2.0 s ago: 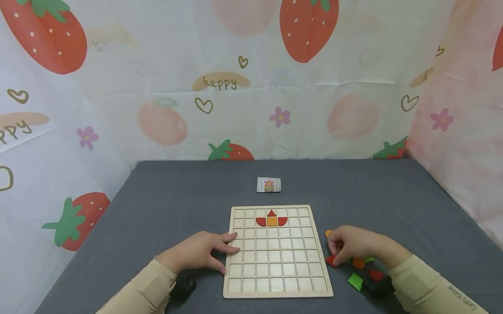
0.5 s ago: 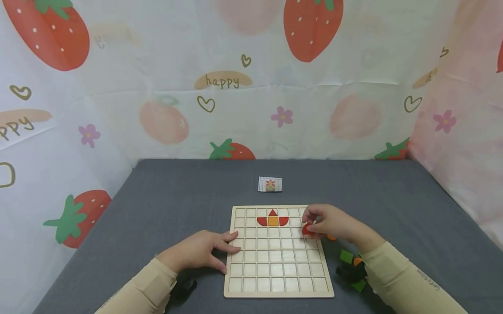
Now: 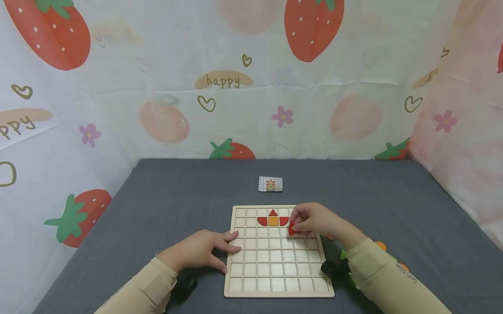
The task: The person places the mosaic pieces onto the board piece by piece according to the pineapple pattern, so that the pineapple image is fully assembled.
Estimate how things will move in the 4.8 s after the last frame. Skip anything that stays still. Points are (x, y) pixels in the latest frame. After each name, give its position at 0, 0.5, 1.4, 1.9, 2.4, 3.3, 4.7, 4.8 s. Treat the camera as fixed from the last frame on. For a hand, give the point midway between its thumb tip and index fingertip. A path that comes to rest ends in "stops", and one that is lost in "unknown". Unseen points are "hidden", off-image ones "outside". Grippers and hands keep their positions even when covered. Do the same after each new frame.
red quarter-circle tile: (292, 229) (276, 229) (264, 232) stops
right hand: (285, 222) (271, 221) (262, 223) (262, 224) (263, 225) (282, 213) (322, 229) (323, 230)

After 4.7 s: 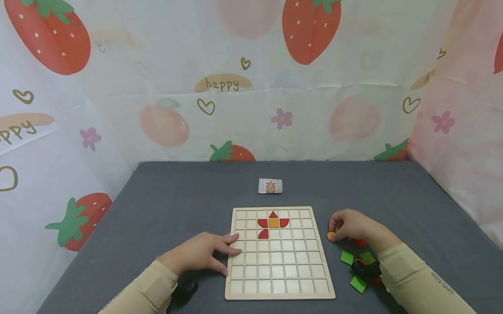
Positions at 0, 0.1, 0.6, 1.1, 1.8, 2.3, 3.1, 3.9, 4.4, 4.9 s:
orange round tile: (332, 236) (332, 236) (331, 237) (319, 228) (289, 225) (276, 231) stops
right hand: (322, 230) (323, 231) (322, 231) (310, 220) (284, 219) (272, 223) (271, 225) (273, 224) (288, 217) (309, 217)

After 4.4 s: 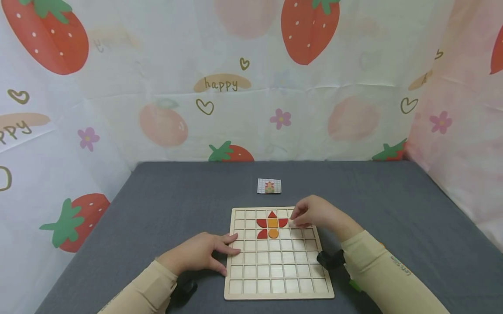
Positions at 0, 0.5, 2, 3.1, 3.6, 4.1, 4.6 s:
red quarter-circle tile: (358, 242) (358, 242) (357, 243) (342, 231) (320, 227) (301, 228) (287, 231)
right hand: (287, 217) (308, 217) (346, 239) (333, 230) (311, 226) (293, 225) (283, 225)

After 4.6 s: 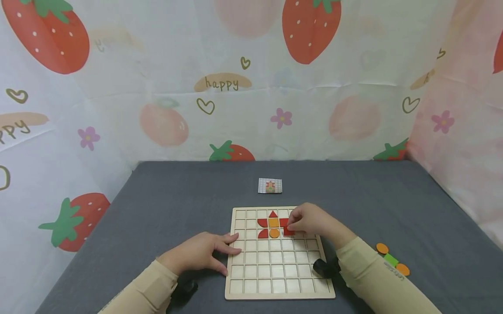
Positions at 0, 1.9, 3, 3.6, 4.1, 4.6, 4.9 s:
green square tile: (367, 257) (367, 257) (367, 257) (367, 257) (367, 257) (367, 257) (361, 249)
right hand: (284, 224) (288, 220) (330, 229) (349, 244) (355, 251) (356, 251) (349, 244)

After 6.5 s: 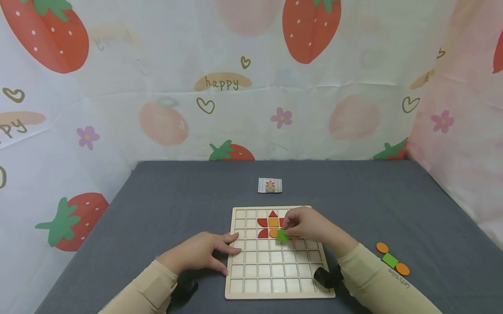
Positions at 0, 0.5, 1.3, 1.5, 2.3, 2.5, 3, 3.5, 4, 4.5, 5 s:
green square tile: (283, 236) (276, 241) (276, 244) stops
orange round tile: (359, 265) (359, 265) (359, 265) (359, 265) (359, 265) (359, 265) (359, 265) (359, 266) (359, 265) (345, 252) (315, 239)
right hand: (279, 227) (273, 232) (274, 236) (274, 235) (306, 225) (318, 229) (341, 247) (347, 259) (347, 259) (335, 244) (308, 232)

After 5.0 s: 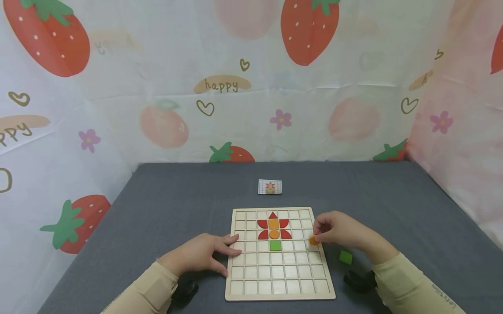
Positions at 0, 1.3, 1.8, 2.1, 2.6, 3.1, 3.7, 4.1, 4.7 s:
orange round tile: (314, 240) (264, 244) stops
right hand: (307, 233) (262, 233) (261, 234) (260, 235) (260, 235) (277, 223) (310, 220) (328, 225) (356, 234)

